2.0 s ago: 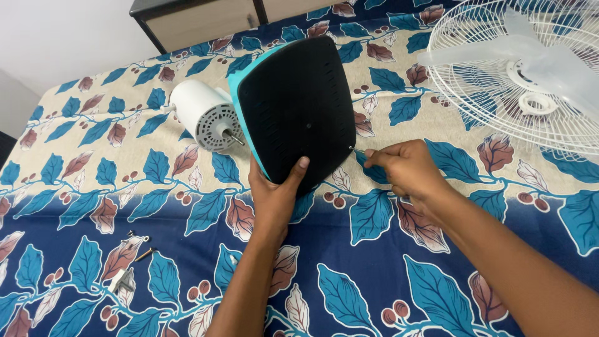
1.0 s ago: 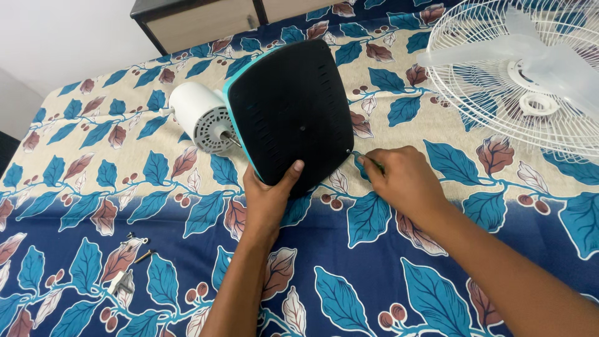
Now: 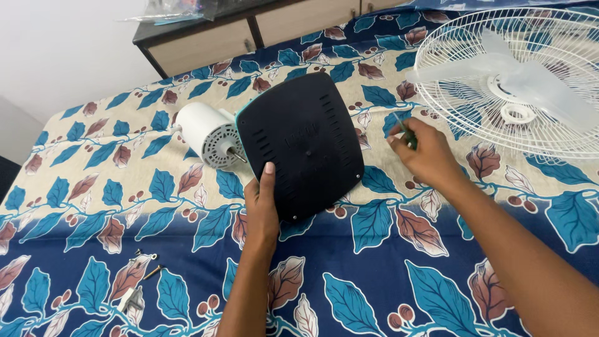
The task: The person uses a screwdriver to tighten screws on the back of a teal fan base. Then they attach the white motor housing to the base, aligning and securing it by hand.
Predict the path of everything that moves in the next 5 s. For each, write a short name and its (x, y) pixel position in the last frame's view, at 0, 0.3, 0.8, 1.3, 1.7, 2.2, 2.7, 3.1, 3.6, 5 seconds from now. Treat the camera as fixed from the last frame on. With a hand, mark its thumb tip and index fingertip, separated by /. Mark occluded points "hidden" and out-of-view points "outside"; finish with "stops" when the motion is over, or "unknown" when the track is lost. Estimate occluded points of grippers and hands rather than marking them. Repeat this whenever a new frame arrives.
teal fan base with black bottom and white motor: (294, 145) (296, 148) (295, 147) (296, 147) (299, 145) (301, 145) (289, 153) (281, 158) stops
green screwdriver: (407, 134) (373, 128) (379, 134) (387, 136) (380, 134) (409, 116) (337, 128) (284, 127) (280, 129) (277, 143)
small silver screw: hidden hidden hidden hidden hidden (382, 122) (301, 131) (254, 132) (252, 129) (257, 124)
left hand: (268, 164)/(283, 166) (256, 163)/(264, 160) (241, 167)/(252, 157) (257, 175)/(234, 154) (283, 172)/(244, 150) (288, 175)/(238, 150) (288, 172)/(242, 140) (288, 172)/(238, 142) (306, 176)/(240, 141) (307, 177)/(245, 141)
right hand: (394, 142)/(396, 138) (365, 147)/(370, 128) (372, 143)/(376, 139) (376, 145)/(379, 138) (377, 145)/(381, 140) (386, 122)/(384, 118) (305, 138)/(303, 129) (260, 139)/(256, 127) (262, 133)/(254, 125) (252, 145)/(263, 117)

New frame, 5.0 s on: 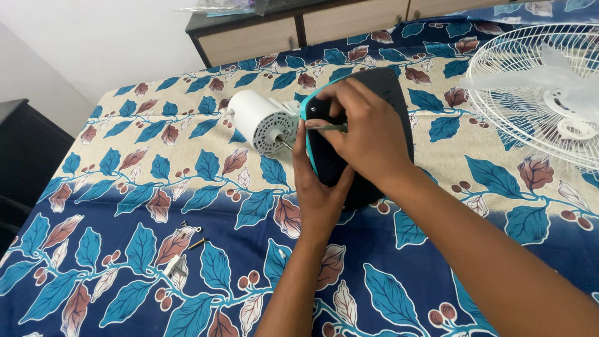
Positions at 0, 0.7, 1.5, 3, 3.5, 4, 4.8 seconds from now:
green screwdriver: (334, 127) (364, 125) (350, 116) (324, 112) (325, 109) (326, 110) (329, 106)
right hand: (309, 127)/(324, 101) (350, 130)/(351, 120) (337, 120)/(341, 113) (331, 121)/(352, 123) (335, 118)/(360, 113) (336, 119)/(352, 112) (341, 109)/(345, 101)

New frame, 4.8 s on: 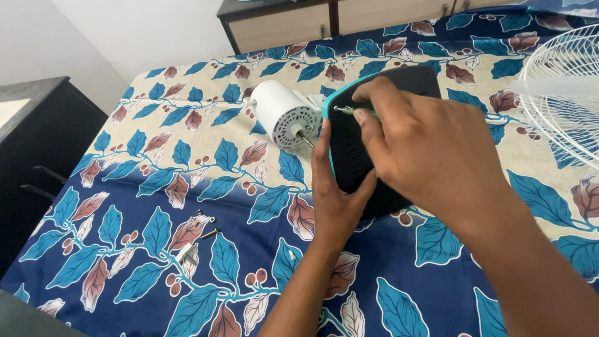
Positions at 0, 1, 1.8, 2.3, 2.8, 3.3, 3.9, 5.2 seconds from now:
green screwdriver: (354, 111) (365, 112) (359, 115) (363, 116) (363, 116) (364, 114) (360, 123) (390, 123)
right hand: (368, 116)/(373, 106) (390, 120)/(379, 99) (377, 134)/(375, 108) (369, 131)/(378, 105) (362, 128)/(385, 119) (357, 127)/(385, 122) (371, 138)/(384, 123) (377, 124)/(374, 114)

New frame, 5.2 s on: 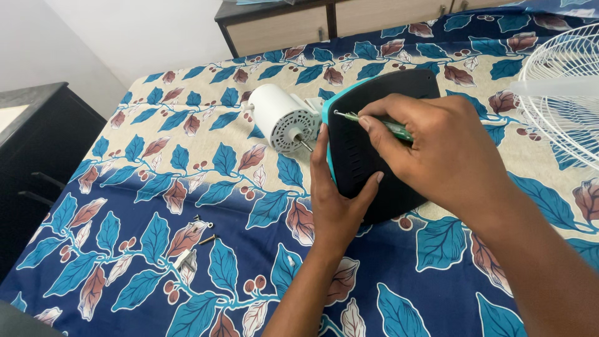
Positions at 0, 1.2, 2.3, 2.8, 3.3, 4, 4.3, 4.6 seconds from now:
green screwdriver: (382, 125) (361, 120) (360, 118) (364, 120) (366, 117) (364, 117) (355, 119) (358, 120)
right hand: (369, 127)/(366, 116) (360, 135)/(372, 116) (353, 126)/(377, 123) (356, 131)/(386, 124) (366, 126)/(383, 114) (357, 123)/(388, 122) (358, 130)/(373, 122) (347, 129)/(376, 125)

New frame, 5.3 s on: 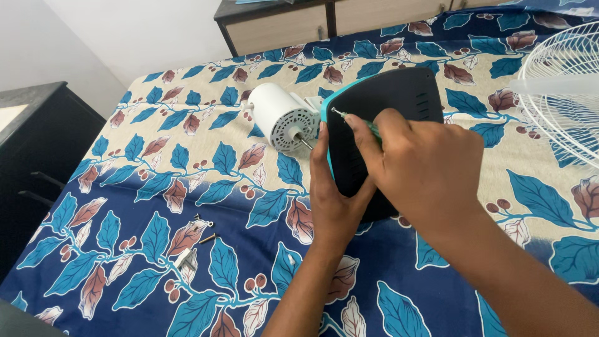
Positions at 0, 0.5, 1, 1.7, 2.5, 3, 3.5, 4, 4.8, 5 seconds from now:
teal fan base with black bottom and white motor: (351, 144) (359, 144) (360, 145) (357, 146) (359, 148) (354, 156) (362, 161) (354, 159) (373, 164) (368, 165)
green screwdriver: (369, 125) (360, 111) (361, 114) (365, 119) (396, 117) (485, 160) hidden hidden hidden hidden
small silver screw: hidden hidden hidden hidden (434, 190) (416, 205) (422, 213) (419, 211) (435, 219) (430, 217)
small silver screw: (333, 110) (334, 111) (334, 110) (336, 111) (326, 112) (304, 117) (310, 120) (296, 124) (323, 123) (318, 125)
small silver screw: hidden hidden hidden hidden hidden hidden hidden hidden (463, 133) (475, 121)
left hand: (380, 173)/(322, 126) (380, 174)/(321, 126) (379, 175)/(324, 127) (377, 176)/(324, 128) (373, 175)/(316, 127) (339, 159)/(319, 138) (348, 165)/(336, 153) (332, 164)/(331, 157) (354, 171)/(347, 154) (348, 168)/(344, 154)
right hand: (353, 126)/(390, 146) (378, 118)/(381, 110) (372, 127)/(380, 119) (362, 128)/(374, 120) (392, 122)/(390, 108) (476, 165)/(483, 139) (445, 167)/(435, 157) (447, 167)/(444, 162) (472, 141)/(468, 129) (473, 131)/(474, 117)

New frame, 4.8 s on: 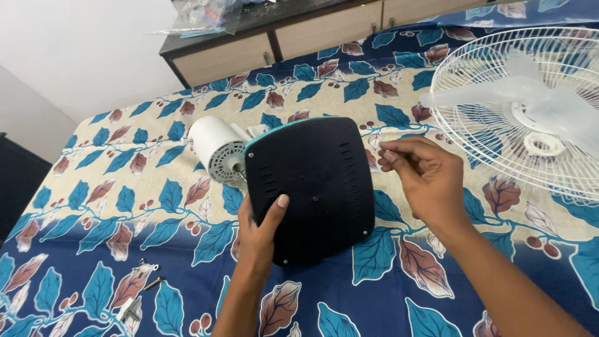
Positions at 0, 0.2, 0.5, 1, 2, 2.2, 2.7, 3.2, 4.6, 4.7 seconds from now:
small silver screw: (380, 150) (382, 140) (354, 130) (348, 126) (345, 124) (343, 130) stops
right hand: (388, 156)/(382, 145) (382, 149)/(380, 136) (357, 136)/(357, 124) (353, 133)/(353, 124) (347, 133)/(349, 124) stops

